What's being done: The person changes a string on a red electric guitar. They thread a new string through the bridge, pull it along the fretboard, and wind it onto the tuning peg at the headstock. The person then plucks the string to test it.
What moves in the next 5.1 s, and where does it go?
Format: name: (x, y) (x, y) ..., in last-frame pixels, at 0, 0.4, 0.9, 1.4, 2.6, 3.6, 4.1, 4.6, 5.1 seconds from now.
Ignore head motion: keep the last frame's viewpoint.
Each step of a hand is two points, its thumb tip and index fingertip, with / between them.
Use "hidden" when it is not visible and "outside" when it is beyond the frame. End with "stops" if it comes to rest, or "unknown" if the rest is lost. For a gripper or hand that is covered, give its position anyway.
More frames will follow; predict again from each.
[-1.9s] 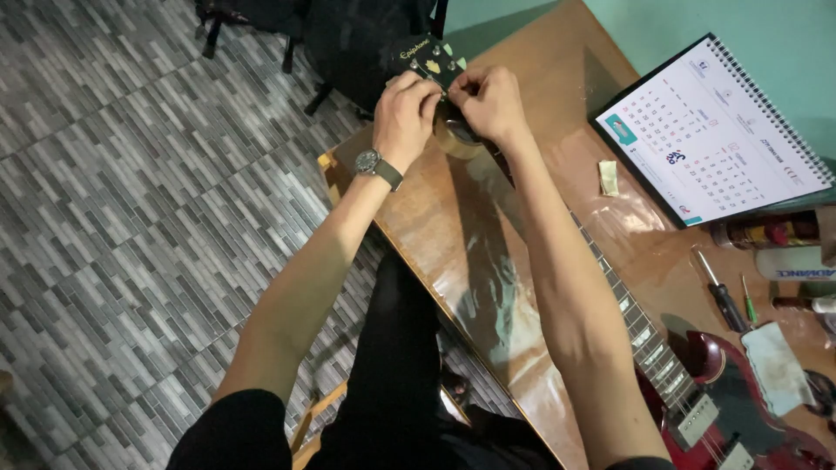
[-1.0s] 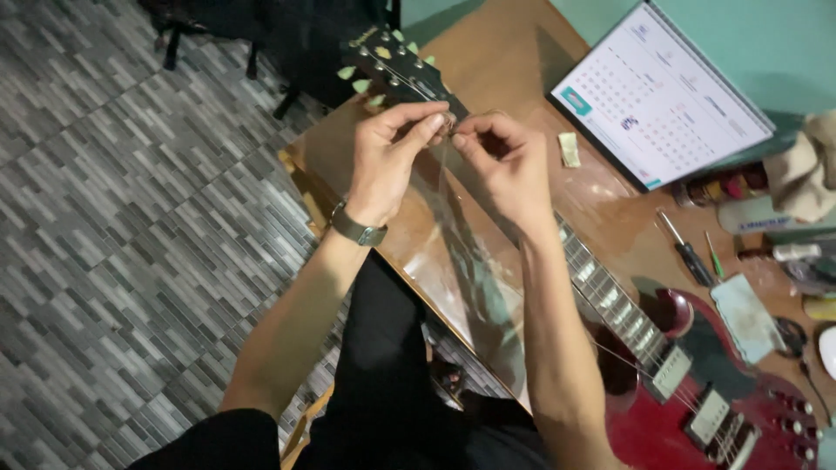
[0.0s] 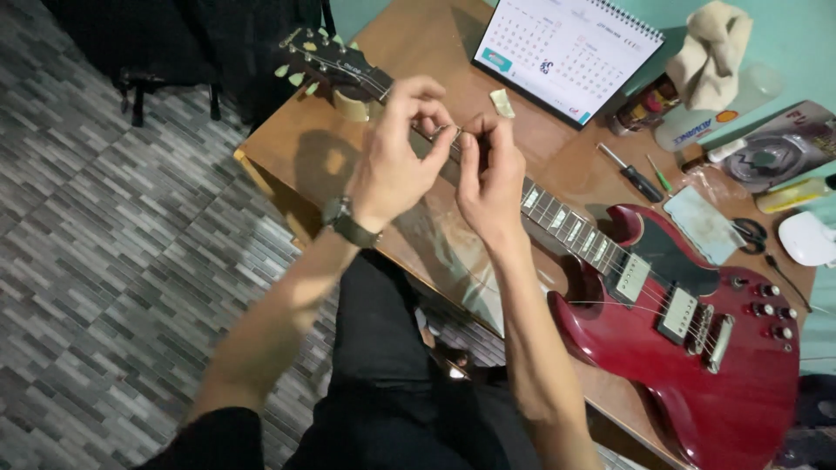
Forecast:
loose metal guitar string: (461, 132) (482, 145) (446, 162) (469, 175) (450, 189) (458, 226) (472, 258) (460, 250) (464, 283)
left hand: (451, 130)/(441, 92) (477, 141)/(477, 141) (439, 173)/(436, 170) (461, 181)/(464, 178) (430, 173)/(436, 176) (444, 228)/(446, 206) (463, 254)/(468, 245) (449, 240)/(460, 237) (452, 264)/(455, 278)
right hand: (468, 135)/(470, 143) (490, 150)/(484, 143) (457, 165)/(448, 164) (482, 168)/(475, 161) (465, 195)/(460, 195) (472, 224)/(459, 224) (463, 249)/(455, 242) (466, 253)/(469, 243) (478, 284)/(480, 273)

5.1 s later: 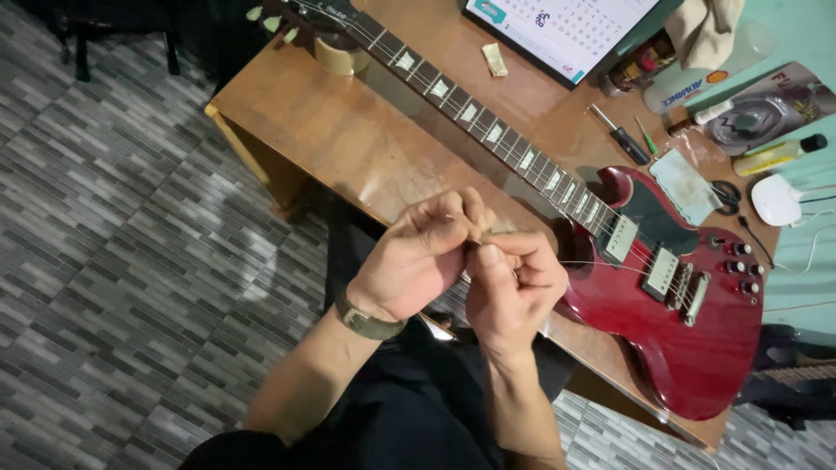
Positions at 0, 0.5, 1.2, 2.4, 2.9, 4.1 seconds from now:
loose metal guitar string: (475, 243) (479, 258) (500, 262) (484, 260) (513, 240) (501, 249)
left hand: (466, 222)/(469, 237) (480, 241)/(479, 241) (487, 248)/(479, 257) (480, 228)/(467, 235) (493, 235)/(487, 236) (488, 240)/(490, 249)
right hand: (489, 244)/(489, 233) (501, 258)/(514, 248) (517, 271)/(503, 278) (503, 259)/(520, 258) (515, 260)/(523, 257) (507, 259)/(506, 255)

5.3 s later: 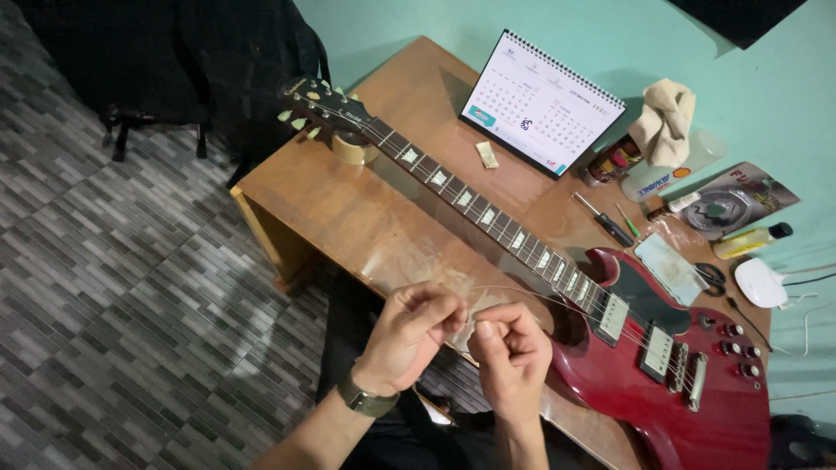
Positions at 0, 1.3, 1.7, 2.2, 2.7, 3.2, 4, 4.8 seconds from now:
loose metal guitar string: (475, 298) (482, 297) (482, 297) (480, 307) (477, 300) (482, 314) (452, 319) (459, 315)
left hand: (454, 306)/(456, 308) (470, 316)/(468, 308) (469, 320)/(467, 321) (468, 318)/(462, 311) (459, 317)/(457, 314) (480, 336)/(473, 322) (443, 306)/(440, 310) (441, 298)/(438, 297)
right hand: (482, 325)/(478, 326) (482, 331)/(488, 334) (487, 330)/(494, 335) (478, 319)/(481, 329) (483, 329)/(485, 337) (495, 327)/(495, 338) (454, 332)/(468, 348) (464, 333)/(470, 330)

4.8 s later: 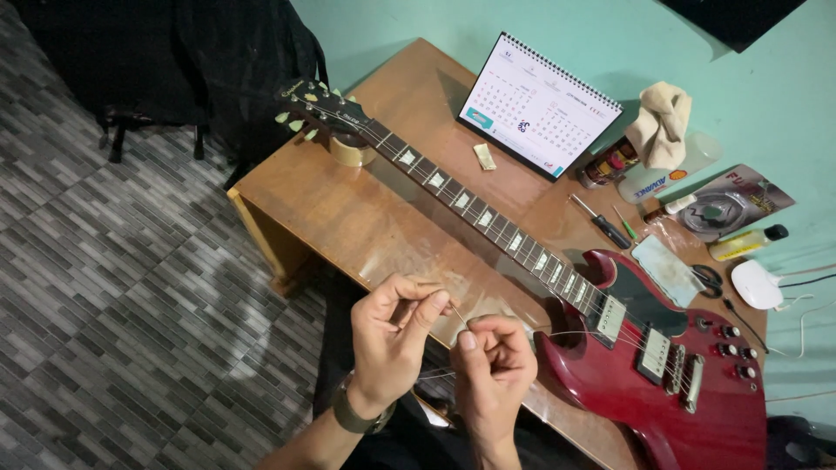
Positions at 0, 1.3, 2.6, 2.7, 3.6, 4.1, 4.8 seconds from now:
loose metal guitar string: (461, 317) (472, 312) (483, 342) (477, 347) (489, 351) (489, 316) (465, 213)
left hand: (444, 299)/(441, 298) (463, 319)/(463, 315) (468, 341)/(473, 338) (464, 346)/(470, 345) (476, 366)/(484, 347) (381, 272)/(387, 267) (292, 119)/(293, 130)
right hand: (466, 335)/(472, 332) (480, 323)/(480, 318) (501, 347)/(497, 342) (491, 348)/(486, 346) (511, 360)/(515, 355) (438, 324)/(434, 321) (481, 225)/(488, 221)

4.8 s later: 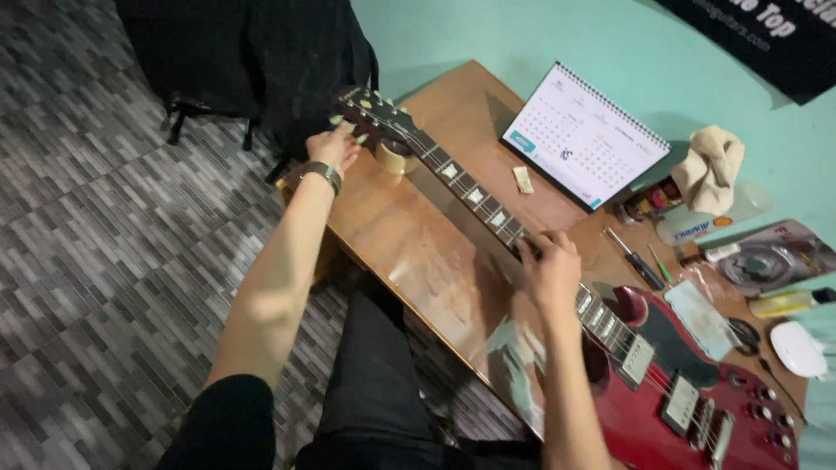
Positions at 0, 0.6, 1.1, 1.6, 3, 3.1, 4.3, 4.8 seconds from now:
loose metal guitar string: (511, 221) (502, 167) stops
right hand: (519, 243)/(526, 240) (536, 250)/(536, 247) (530, 253)/(538, 242) (529, 251)/(539, 241) (534, 246)/(538, 242) stops

